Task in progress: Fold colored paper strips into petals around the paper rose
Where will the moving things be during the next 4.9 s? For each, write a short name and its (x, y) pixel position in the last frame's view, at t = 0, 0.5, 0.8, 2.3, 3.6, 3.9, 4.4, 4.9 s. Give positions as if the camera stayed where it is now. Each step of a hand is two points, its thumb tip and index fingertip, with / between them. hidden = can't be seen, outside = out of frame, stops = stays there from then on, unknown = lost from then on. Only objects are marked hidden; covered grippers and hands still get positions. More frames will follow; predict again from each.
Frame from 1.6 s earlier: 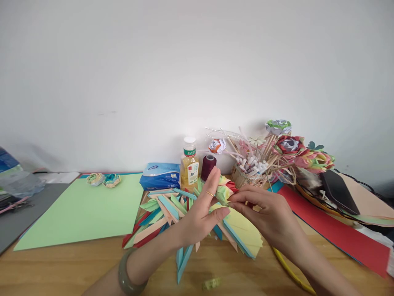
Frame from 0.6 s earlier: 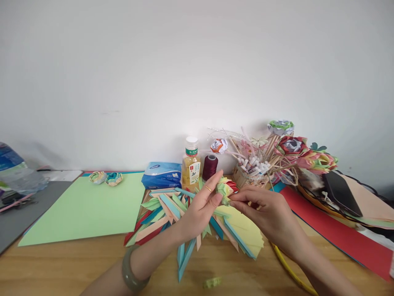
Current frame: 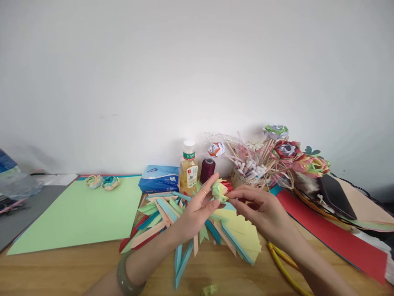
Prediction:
green, yellow and red paper rose: (222, 191) (221, 191) (222, 192) (226, 196) (221, 200) (212, 187) (218, 194) (219, 202)
left hand: (220, 198)/(219, 173) (218, 195)/(218, 173) (220, 197)/(217, 172) (221, 209)/(226, 181) (222, 192)/(226, 192) (216, 190)/(211, 178) (225, 211)/(219, 182) (231, 212)/(231, 188)
right hand: (228, 199)/(222, 202) (228, 201)/(223, 208) (228, 200)/(225, 206) (229, 204)/(229, 213) (229, 212)/(227, 218) (235, 194)/(231, 197) (234, 195)/(231, 198) (233, 200)/(226, 201)

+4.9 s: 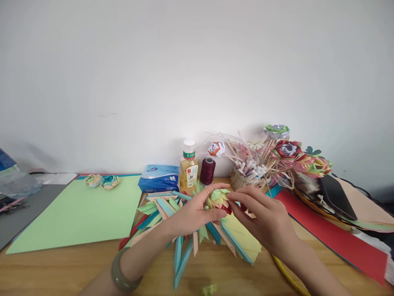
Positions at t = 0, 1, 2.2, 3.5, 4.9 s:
green, yellow and red paper rose: (219, 201) (216, 197) (221, 190) (221, 193) (223, 193)
left hand: (231, 212)/(231, 187) (213, 202)/(229, 182) (221, 203)/(220, 174) stops
right hand: (233, 200)/(227, 200) (221, 204)/(226, 209) (227, 200)/(227, 204) (231, 201)/(228, 205) (235, 202)/(230, 208)

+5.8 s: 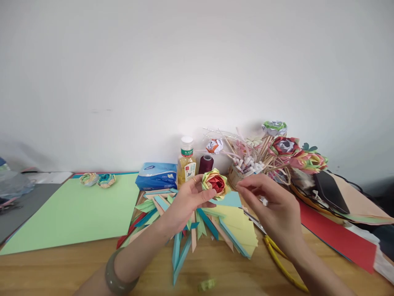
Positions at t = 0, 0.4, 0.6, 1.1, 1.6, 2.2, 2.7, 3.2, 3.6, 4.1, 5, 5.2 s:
green, yellow and red paper rose: (214, 184) (217, 188) (216, 189) (217, 189) (217, 192) (218, 200) (219, 200) (218, 201) (219, 200) (219, 200) (217, 187) (217, 188)
left hand: (219, 188)/(216, 179) (223, 201)/(213, 178) (222, 201)/(212, 178) (223, 202)/(213, 179) (224, 204)/(210, 181) (224, 208)/(212, 190) (224, 209)/(211, 189) (224, 208)/(213, 191) (226, 208)/(213, 190) (224, 208)/(213, 190) (215, 188)/(218, 180) (212, 185)/(221, 185)
right hand: (238, 188)/(234, 190) (229, 190)/(230, 193) (230, 189)/(229, 194) (239, 187)/(237, 186) (237, 190)/(236, 192) (235, 193)/(235, 195) (236, 193)/(231, 191) (237, 190)/(234, 196) (236, 190)/(235, 196) (235, 190)/(230, 194) (244, 189)/(239, 186) (244, 198)/(228, 194)

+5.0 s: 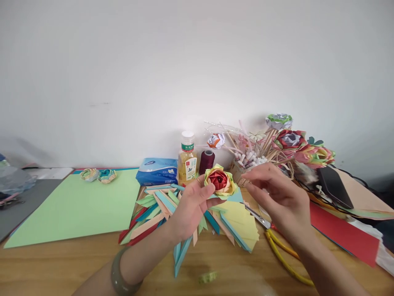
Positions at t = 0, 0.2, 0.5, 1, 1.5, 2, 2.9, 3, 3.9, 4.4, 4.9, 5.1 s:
green, yellow and red paper rose: (219, 182) (220, 182) (220, 181) (223, 188) (216, 186) (218, 193) (222, 205) (220, 206) (221, 189) (224, 189) stops
left hand: (217, 183)/(221, 175) (214, 180)/(223, 180) (211, 178)/(222, 178) (214, 183)/(225, 181) (212, 196)/(219, 177) (223, 207)/(219, 177) (208, 174)/(231, 182) (215, 178)/(235, 189) (212, 184)/(225, 168) (219, 192)/(225, 167) stops
right hand: (247, 183)/(242, 181) (247, 193)/(231, 189) (252, 194)/(235, 191) (235, 196)/(237, 171) (242, 198)/(239, 194) (237, 196)/(235, 197) (241, 204)/(233, 206) (240, 209)/(230, 211) (232, 199)/(227, 203) (235, 196)/(232, 204) (234, 194)/(227, 200) (232, 195)/(227, 200)

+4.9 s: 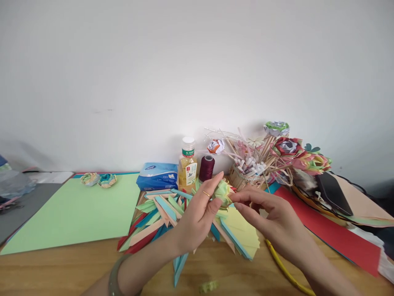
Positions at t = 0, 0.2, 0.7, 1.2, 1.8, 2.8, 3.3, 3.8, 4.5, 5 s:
left hand: (222, 197)/(222, 172) (222, 197)/(224, 172) (222, 199)/(225, 174) (221, 198)/(225, 175) (230, 205)/(223, 177) (218, 199)/(221, 178) (219, 200)/(220, 177) (221, 204)/(221, 175) (219, 209)/(224, 179) (220, 210)/(224, 180)
right hand: (234, 200)/(227, 206) (232, 201)/(227, 206) (235, 202)/(230, 208) (236, 202)/(229, 208) (230, 203)/(225, 211) (227, 201)/(219, 205) (227, 200)/(224, 210) (232, 200)/(229, 206) (230, 200)/(233, 207) (231, 202)/(233, 209)

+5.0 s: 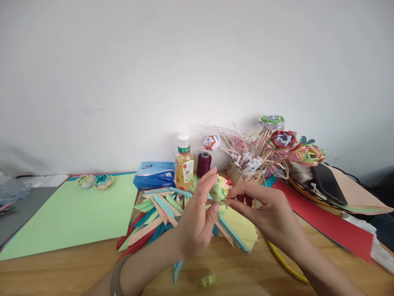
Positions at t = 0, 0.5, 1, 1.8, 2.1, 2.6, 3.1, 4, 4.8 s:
left hand: (216, 206)/(219, 175) (216, 204)/(220, 176) (216, 198)/(218, 174) (218, 199)/(220, 175) (216, 197)/(222, 174) (217, 199)/(221, 171) (219, 203)/(224, 173) (215, 188)/(217, 169) (222, 197)/(218, 170)
right hand: (227, 198)/(229, 204) (229, 196)/(232, 205) (225, 197)/(224, 201) (225, 196)/(226, 206) (225, 195)/(228, 204) (226, 198)/(223, 204) (225, 200)/(228, 209) (225, 202)/(232, 212) (224, 199)/(223, 206)

